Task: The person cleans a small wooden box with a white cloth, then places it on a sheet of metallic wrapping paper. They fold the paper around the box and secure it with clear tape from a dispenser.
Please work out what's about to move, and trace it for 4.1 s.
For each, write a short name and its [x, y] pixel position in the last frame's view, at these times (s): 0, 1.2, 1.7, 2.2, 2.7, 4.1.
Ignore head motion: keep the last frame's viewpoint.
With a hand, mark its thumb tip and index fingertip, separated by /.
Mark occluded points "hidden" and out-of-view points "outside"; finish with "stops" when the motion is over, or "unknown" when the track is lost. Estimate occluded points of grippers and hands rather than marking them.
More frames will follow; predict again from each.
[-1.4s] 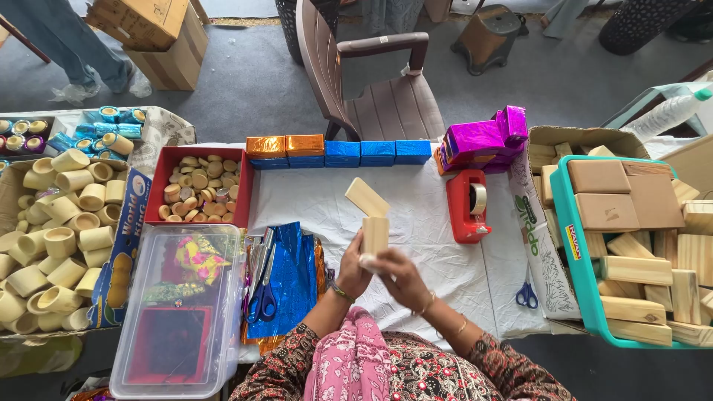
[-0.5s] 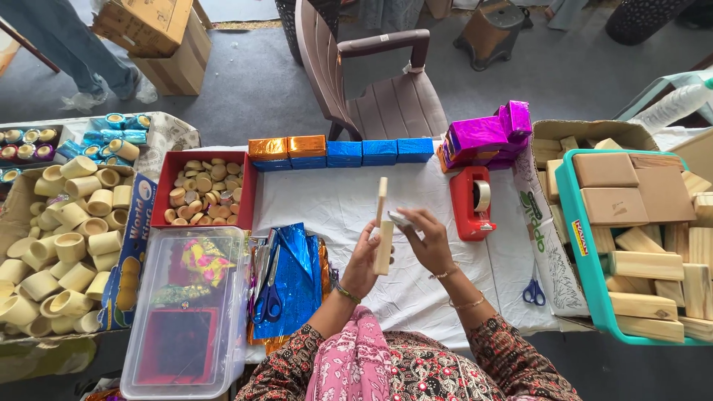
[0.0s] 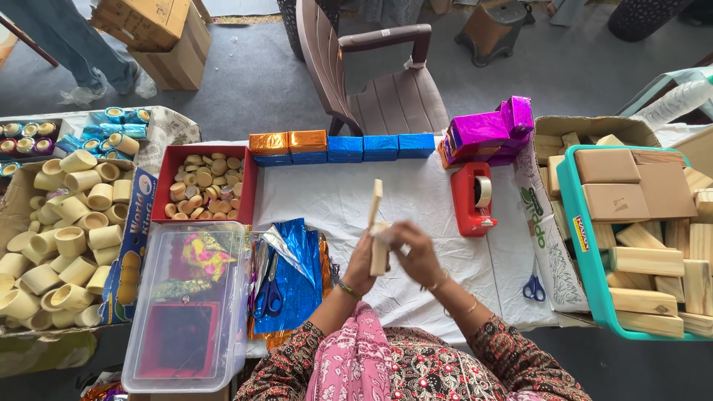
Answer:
small white cloth: [384, 237] [386, 229] [371, 248] [370, 265] [392, 237] [380, 251]
right hand: [390, 244]/[383, 233] [392, 237]/[384, 225] [380, 257]/[370, 248] [378, 275]/[370, 266] [397, 245]/[391, 231] [388, 259]/[377, 251]

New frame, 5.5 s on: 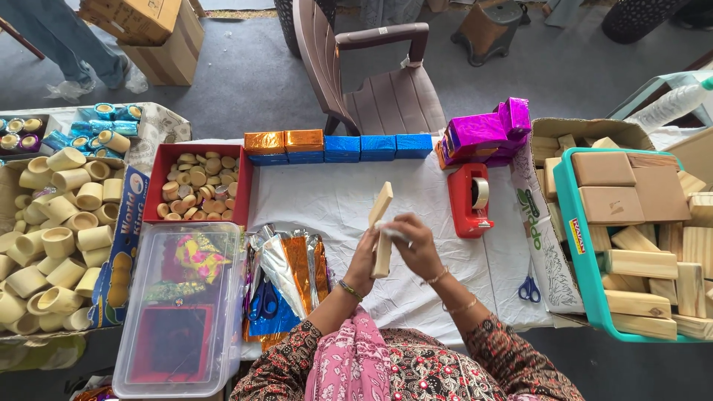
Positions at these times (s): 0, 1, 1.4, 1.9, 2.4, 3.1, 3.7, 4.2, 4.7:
small white cloth: [388, 228] [397, 224] [384, 228] [388, 223] [387, 223] [381, 241] [396, 246] [381, 256] [377, 256]
left hand: [371, 229]/[382, 226] [378, 229]/[384, 225] [367, 224]/[372, 217] [369, 223]/[376, 220] [372, 225]/[377, 221] [365, 224]/[381, 219] [390, 228]/[388, 231] [365, 215]/[374, 217] [361, 215]/[370, 218]
right hand: [387, 244]/[379, 231] [393, 226]/[389, 216] [386, 238]/[378, 226] [385, 227]/[379, 217] [390, 233]/[383, 221] [386, 246]/[379, 236] [392, 244]/[389, 237] [385, 258]/[378, 251] [382, 257]/[376, 254]

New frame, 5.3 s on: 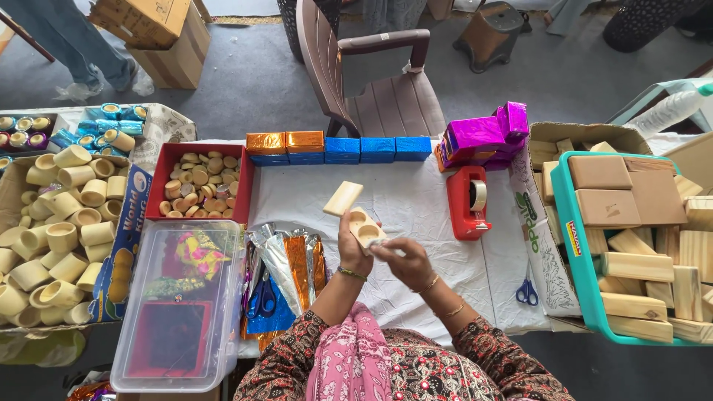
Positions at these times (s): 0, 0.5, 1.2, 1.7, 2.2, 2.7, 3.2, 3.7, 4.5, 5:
small wooden box with swivel lid: [360, 223] [359, 222] [354, 220] [357, 219] [357, 216] [361, 215] [357, 219] [375, 237] stops
small white cloth: [375, 247] [391, 245] [380, 252] [367, 259] [393, 242] [375, 251] [400, 237] [369, 220] stops
left hand: [344, 212]/[360, 211] [342, 211]/[359, 211] [336, 210]/[348, 208] [341, 208]/[356, 209] [340, 208]/[355, 206] [343, 206]/[352, 205] [329, 208]/[357, 203] [356, 224]/[372, 222] [359, 227]/[372, 228] [352, 223]/[369, 219]
right hand: [377, 253]/[372, 251] [398, 246]/[390, 240] [389, 254]/[378, 249] [374, 262]/[364, 258] [389, 241]/[393, 234] [380, 256]/[377, 247] [396, 237]/[398, 230] [376, 228]/[369, 214] stops

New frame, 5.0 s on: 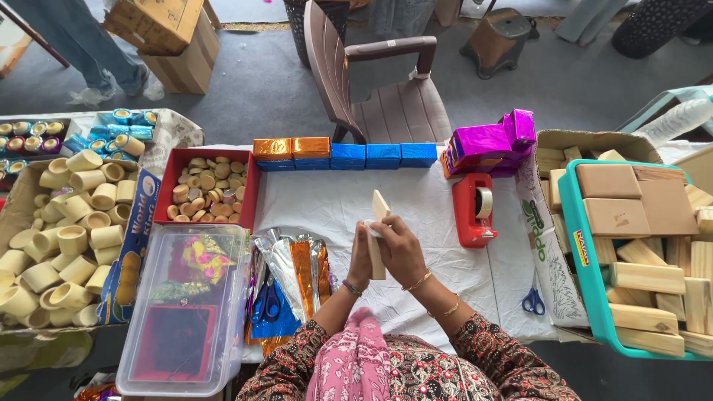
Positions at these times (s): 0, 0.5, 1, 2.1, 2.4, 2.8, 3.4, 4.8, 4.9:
small wooden box with swivel lid: [377, 243] [372, 241] [387, 241] [373, 235] [379, 227] [373, 230] [381, 241] [367, 243] [374, 247]
small white cloth: [373, 229] [389, 237] [398, 253] [382, 260] [395, 260] [382, 250] [397, 244] [383, 268] [388, 244]
left hand: [357, 229]/[375, 224] [375, 236]/[377, 223] [401, 248]/[384, 234] [360, 215]/[375, 220] [389, 225]/[380, 219] [376, 212]/[377, 217] [388, 229]/[381, 224] [358, 223]/[379, 225] [368, 223]/[379, 229]
right hand: [379, 238]/[374, 225] [395, 243]/[389, 231] [391, 255]/[388, 251] [392, 266]/[386, 257] [390, 261]/[384, 252] [386, 259]/[381, 251] [408, 249]/[404, 241] [387, 274]/[380, 263] [391, 254]/[386, 242]

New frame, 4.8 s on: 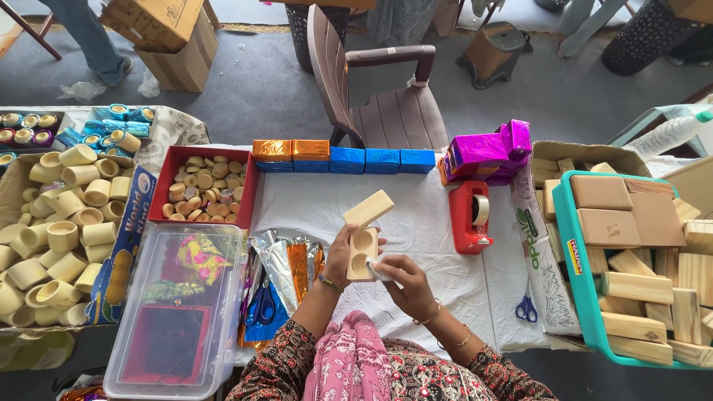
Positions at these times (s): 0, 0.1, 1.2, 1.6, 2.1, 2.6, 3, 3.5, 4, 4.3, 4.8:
small wooden box with swivel lid: [363, 245] [370, 249] [355, 243] [365, 248] [359, 244] [354, 241] [358, 242] [354, 237] [368, 230] [368, 235] [365, 237]
small white cloth: [379, 271] [384, 247] [377, 264] [384, 254] [384, 269] [380, 264] [382, 264] [381, 258] [412, 232] [417, 220] [394, 233]
left hand: [354, 225]/[376, 228] [364, 225]/[375, 231] [350, 222]/[360, 225] [360, 229]/[370, 229] [356, 222]/[369, 216] [347, 218]/[360, 218] [351, 219]/[368, 220] [345, 216]/[358, 213] [370, 230]/[362, 217] [365, 226]/[362, 232] [363, 232]/[363, 237]
right hand: [382, 276]/[376, 265] [387, 256]/[382, 245] [376, 269]/[373, 259] [386, 262]/[382, 249] [380, 275]/[372, 264] [381, 273]/[373, 264] [380, 272]/[373, 263] [382, 267]/[372, 256] [407, 236]/[405, 217] [416, 223]/[417, 208] [390, 237]/[392, 232]

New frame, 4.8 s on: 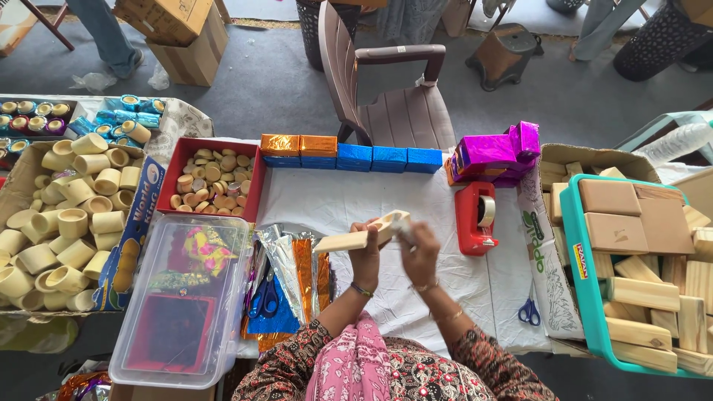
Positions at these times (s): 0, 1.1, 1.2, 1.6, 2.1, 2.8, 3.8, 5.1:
small wooden box with swivel lid: [373, 232] [388, 229] [394, 232] [397, 227] [386, 228] [387, 238] [382, 243] [382, 243]
small white cloth: [402, 228] [401, 241] [382, 245] [392, 242] [428, 220] [423, 241] [425, 242] [413, 262]
left hand: [371, 227]/[371, 231] [374, 219]/[388, 227] [375, 222]/[395, 228] [375, 227]/[389, 226] [370, 225]/[394, 222] [395, 249]/[385, 225] [264, 191]/[259, 180] [243, 208]/[224, 206]
right hand: [398, 232]/[401, 227] [399, 241]/[400, 234] [382, 254]/[382, 240] [398, 246]/[396, 235] [425, 219]/[428, 211] [422, 235]/[418, 235] [415, 235]/[423, 237] [404, 264]/[407, 255]

